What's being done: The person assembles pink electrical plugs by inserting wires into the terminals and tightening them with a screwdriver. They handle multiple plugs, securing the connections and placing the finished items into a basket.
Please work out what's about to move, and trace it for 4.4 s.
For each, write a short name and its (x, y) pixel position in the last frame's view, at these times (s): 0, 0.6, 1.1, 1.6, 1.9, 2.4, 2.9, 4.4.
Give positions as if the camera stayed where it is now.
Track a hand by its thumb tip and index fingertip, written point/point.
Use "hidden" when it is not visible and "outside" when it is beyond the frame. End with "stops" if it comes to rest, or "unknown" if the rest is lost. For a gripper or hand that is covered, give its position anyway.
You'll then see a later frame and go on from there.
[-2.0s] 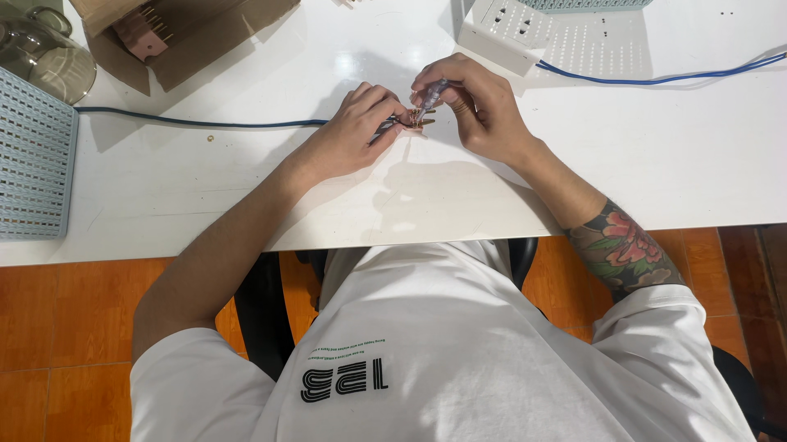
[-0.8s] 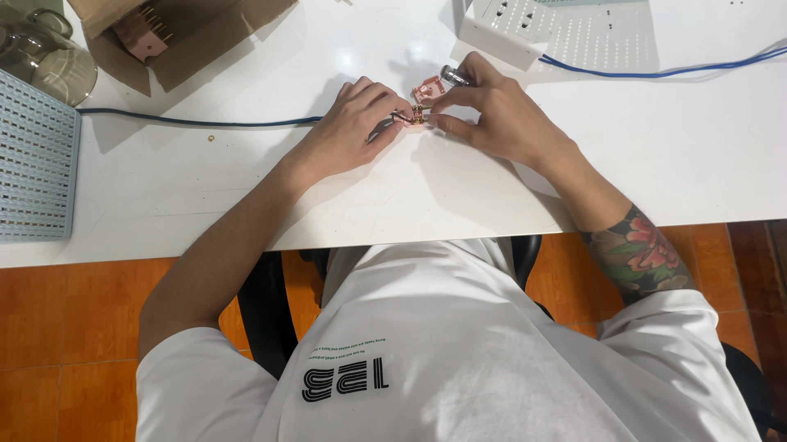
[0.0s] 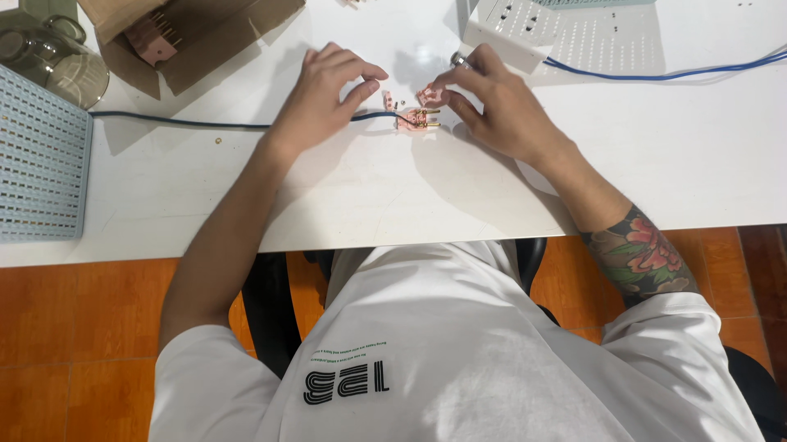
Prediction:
clear-handled screwdriver: (461, 61) (477, 42) (476, 54) (446, 76) (442, 81) (432, 84) (434, 87) (431, 92)
small pink terminal clamp: (389, 99) (411, 98) (421, 117) (421, 118) (421, 117) hidden hidden hidden
left hand: (380, 92)/(386, 84) (410, 107)/(414, 89) (423, 127)/(422, 116) (425, 129)/(416, 121) (425, 129)/(416, 122) (425, 129)/(418, 119) (420, 131)/(411, 118) (421, 132)/(414, 109)
right hand: (447, 101)/(434, 92) (476, 73)/(449, 58) (466, 60)/(474, 19) (449, 77)/(448, 41) (442, 85)/(443, 45) (426, 81)/(420, 45) (430, 81)/(436, 38) (438, 91)/(429, 48)

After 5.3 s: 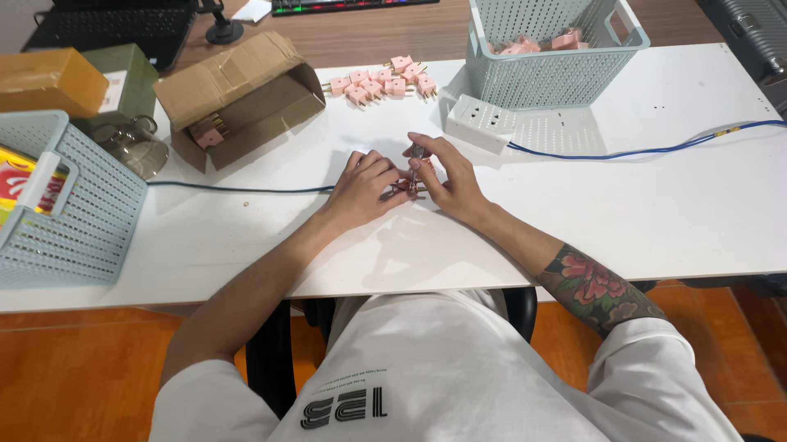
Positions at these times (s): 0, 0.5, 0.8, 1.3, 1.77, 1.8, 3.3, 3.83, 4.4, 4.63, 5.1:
clear-handled screwdriver: (416, 162) (416, 158) (415, 157) (415, 159) (415, 158) (414, 158) (412, 159) (414, 156) (414, 159) (424, 147) (428, 157)
left hand: (411, 195)/(404, 182) (409, 196)/(402, 184) (409, 200)/(400, 187) (408, 197)/(399, 188) (411, 199)/(395, 189) (411, 198)/(395, 189) (408, 199)/(398, 188) (410, 196)/(402, 187) (408, 199)/(405, 180) (401, 206)/(398, 173) (395, 203)/(392, 180)
right hand: (412, 164)/(409, 136) (422, 156)/(413, 129) (417, 163)/(416, 132) (415, 162)/(419, 129) (416, 164)/(417, 132) (415, 164)/(417, 132) (414, 160)/(410, 128) (415, 160)/(417, 138) (415, 162)/(415, 133) (429, 148)/(431, 122) (408, 202)/(406, 172)

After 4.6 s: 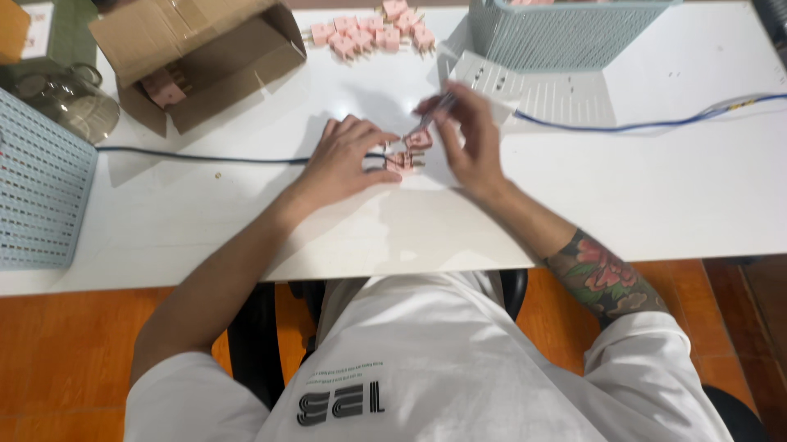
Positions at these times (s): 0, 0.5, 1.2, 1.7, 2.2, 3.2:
clear-handled screwdriver: (433, 113) (433, 122) (441, 115) (441, 111) (449, 102) (459, 99)
pink plug body with brass prongs: (400, 162) (403, 159) (409, 147) (383, 114) (399, 134) (408, 142)
small pink terminal clamp: hidden (408, 158) (415, 147) (389, 113) (406, 134) hidden
left hand: (400, 177)/(397, 139) (394, 175)/(390, 148) (391, 141)/(394, 152) (364, 113)/(367, 127) (384, 132)/(384, 135) (403, 142)/(405, 145)
right hand: (438, 114)/(442, 84) (408, 174)/(407, 140) (411, 153)/(414, 131) (418, 149)/(420, 126) (431, 128)/(432, 136) (422, 124)/(431, 116)

